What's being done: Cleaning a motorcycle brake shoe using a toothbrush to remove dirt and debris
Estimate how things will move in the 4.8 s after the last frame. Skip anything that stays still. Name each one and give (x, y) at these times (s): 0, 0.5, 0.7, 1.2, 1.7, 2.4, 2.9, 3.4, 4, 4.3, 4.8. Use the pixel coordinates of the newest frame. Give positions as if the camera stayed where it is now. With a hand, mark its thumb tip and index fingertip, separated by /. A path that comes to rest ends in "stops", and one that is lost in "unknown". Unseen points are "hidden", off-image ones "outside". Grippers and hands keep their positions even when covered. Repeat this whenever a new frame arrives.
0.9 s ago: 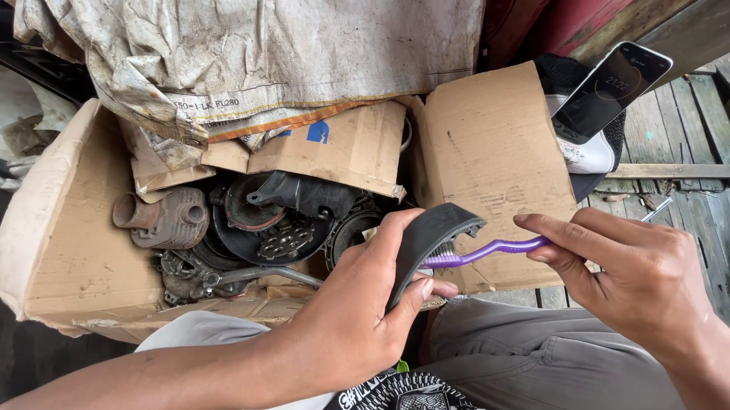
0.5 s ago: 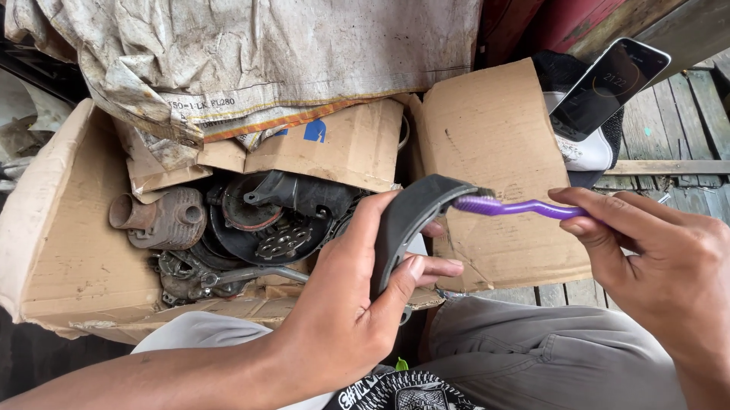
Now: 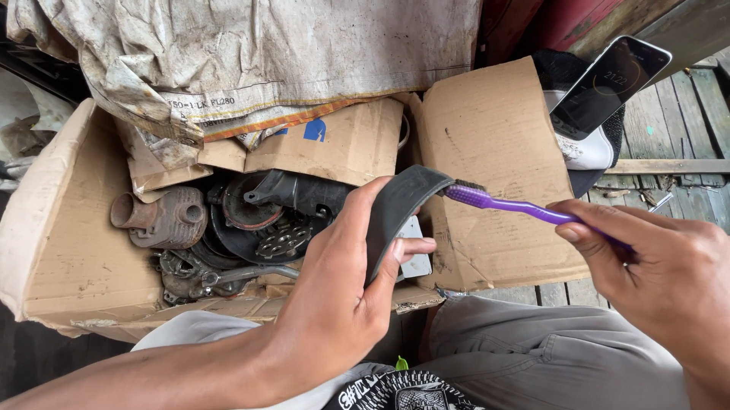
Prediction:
curved gray brake shoe: (391, 211) (378, 200) (384, 210) (376, 206) (372, 228) (376, 226) (397, 243) (359, 219) (373, 226) (390, 225) (397, 215)
purple toothbrush: (532, 211) (533, 216) (520, 216) (533, 212) (516, 215) (515, 212) (505, 235) (534, 196) (538, 214) (489, 257) (502, 231)
left hand: (400, 241)/(404, 188) (385, 216)/(398, 177) (396, 228)/(411, 188) (390, 220)/(404, 181) (395, 237)/(414, 202) (398, 238)/(412, 198) (417, 265)/(438, 219) (385, 238)/(404, 185) (414, 249)/(413, 190) (440, 265)/(426, 186) (423, 235)/(437, 180)
right hand: (569, 224)/(561, 205) (565, 234)/(561, 210) (549, 231)/(542, 207) (559, 232)/(558, 208) (547, 231)/(544, 205) (545, 227)/(543, 199) (540, 244)/(528, 222) (561, 215)/(565, 203) (562, 240)/(547, 241) (517, 274)/(520, 285) (527, 248)/(526, 255)

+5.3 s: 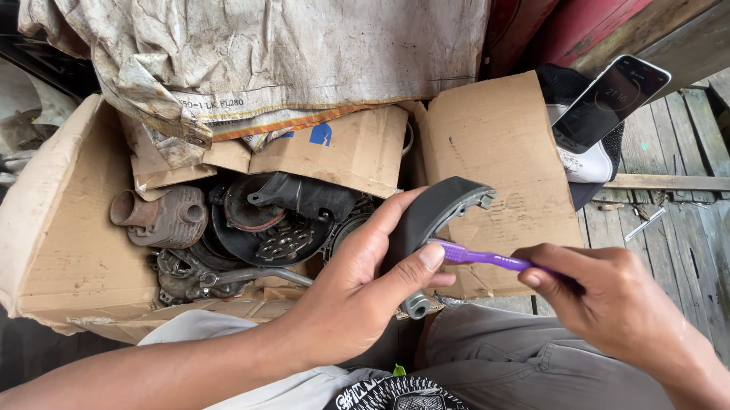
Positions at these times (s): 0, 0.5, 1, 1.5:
curved gray brake shoe: (420, 225) (419, 220) (418, 207) (418, 203)
purple toothbrush: (502, 261) (533, 223) (481, 263) (490, 248)
left hand: (438, 248)/(454, 193) (430, 228)/(457, 192) (422, 218)/(451, 184) (424, 213)/(450, 181)
right hand: (527, 279)/(517, 265) (559, 238)/(556, 226) (498, 285)/(510, 308) (515, 269)/(524, 293)

